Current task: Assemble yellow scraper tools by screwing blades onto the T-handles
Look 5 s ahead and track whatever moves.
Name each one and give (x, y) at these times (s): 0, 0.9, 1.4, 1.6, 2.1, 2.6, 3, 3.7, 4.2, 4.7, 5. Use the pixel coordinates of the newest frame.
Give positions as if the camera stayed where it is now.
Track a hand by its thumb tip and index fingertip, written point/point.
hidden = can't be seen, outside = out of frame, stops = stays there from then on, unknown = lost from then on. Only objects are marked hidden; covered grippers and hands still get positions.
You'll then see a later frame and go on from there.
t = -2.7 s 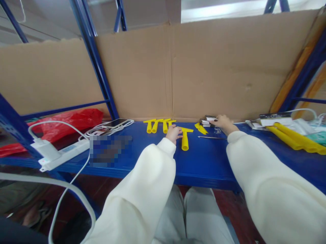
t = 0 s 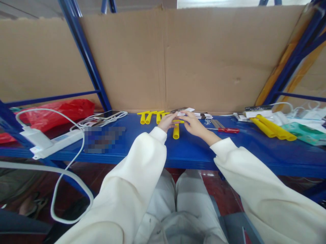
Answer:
yellow T-handle scraper: (176, 129) (176, 129) (176, 129) (176, 129) (176, 129) (174, 129) (174, 128) (166, 119) (166, 118) (169, 113) (170, 116)
black and white packaging card: (182, 111) (180, 114) (183, 115) (188, 110) (192, 109) stops
left hand: (181, 112)/(180, 115) (174, 118)/(173, 115) (175, 118)/(173, 117) (175, 120)/(173, 120) (179, 128)/(174, 131) (178, 127)/(173, 131) (177, 127)/(174, 126) (168, 119)/(165, 116) (166, 115)/(164, 113) (165, 107)/(169, 108) (167, 110)/(170, 110)
right hand: (185, 122)/(174, 116) (190, 114)/(193, 113) (188, 117)/(191, 119) (192, 112)/(197, 116) (196, 109)/(201, 114) (196, 110)/(200, 114) (195, 109)/(201, 114) (195, 109)/(201, 115) (196, 108)/(201, 114) stops

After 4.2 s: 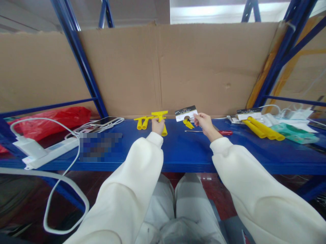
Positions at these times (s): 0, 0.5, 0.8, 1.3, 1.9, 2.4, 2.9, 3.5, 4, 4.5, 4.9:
yellow T-handle scraper: (162, 123) (165, 117) (166, 120) (168, 126) (168, 123) (165, 122) (175, 123) (184, 129) (185, 130) (186, 134) (190, 132)
black and white packaging card: (186, 113) (185, 114) (186, 113) (186, 113) (184, 115) (180, 121) (177, 121) (177, 120) (177, 120) (178, 119) (180, 116)
left hand: (162, 120)/(160, 117) (161, 112)/(165, 113) (163, 114)/(166, 114) (169, 119)/(169, 117) (165, 120)/(163, 117) (165, 121)/(161, 116) (172, 116)/(171, 115) (170, 115)/(172, 116) (170, 116)/(169, 117) unknown
right hand: (191, 112)/(195, 118) (191, 112)/(195, 118) (192, 111)/(196, 118) (193, 111)/(196, 117) (190, 111)/(195, 119) (186, 114)/(193, 121) (183, 118)/(188, 123) (185, 120)/(186, 121) (184, 122)/(185, 121) (185, 122)/(187, 121) (187, 120)/(189, 119)

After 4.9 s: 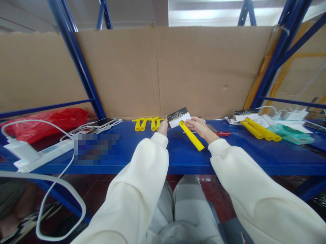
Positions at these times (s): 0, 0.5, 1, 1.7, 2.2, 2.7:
black and white packaging card: (179, 117) (180, 118) (181, 121) (182, 121) (180, 124) (178, 126)
left hand: (167, 117)/(172, 118) (174, 119)/(176, 118) (175, 120)/(176, 119) (174, 114)/(175, 118) (175, 123)/(174, 120) (175, 123)/(174, 120)
right hand: (185, 121)/(187, 120) (187, 119)/(190, 118) (187, 121)/(189, 118) (188, 121)/(191, 119) (185, 126)/(187, 120) (185, 133)/(182, 128)

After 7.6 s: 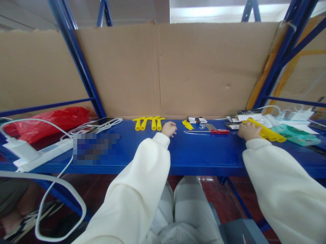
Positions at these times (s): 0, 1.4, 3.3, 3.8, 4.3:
yellow T-handle: (159, 123) (161, 126) (166, 131) stops
left hand: (174, 128)/(176, 125) (167, 128)/(168, 126) (171, 131)/(176, 126) (173, 132)/(177, 128) (174, 132)/(177, 129)
right hand: (241, 126)/(239, 126) (210, 125)/(206, 121) unknown

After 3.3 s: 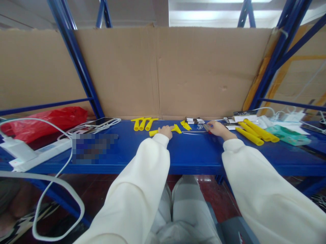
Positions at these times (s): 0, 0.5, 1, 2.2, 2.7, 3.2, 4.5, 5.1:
metal scraper blade: hidden hidden hidden hidden (211, 127) (215, 124) (185, 128) (185, 126)
red-handled screwdriver: (207, 132) (207, 132) (210, 132) stops
left hand: (169, 132)/(175, 127) (172, 132)/(175, 129) (172, 133)/(175, 129) (173, 132)/(176, 129) (173, 133)/(176, 129) (173, 133)/(176, 129) (176, 131)/(179, 125) (176, 130)/(180, 123)

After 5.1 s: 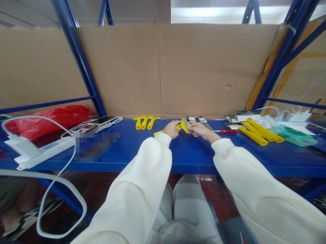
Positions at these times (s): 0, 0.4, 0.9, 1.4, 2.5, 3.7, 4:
right hand: (184, 126)/(189, 129) (185, 126)/(189, 129) (184, 127)/(187, 131) (182, 127)/(187, 132) (196, 127)/(193, 126) (188, 128)/(188, 129) (188, 130)/(187, 129)

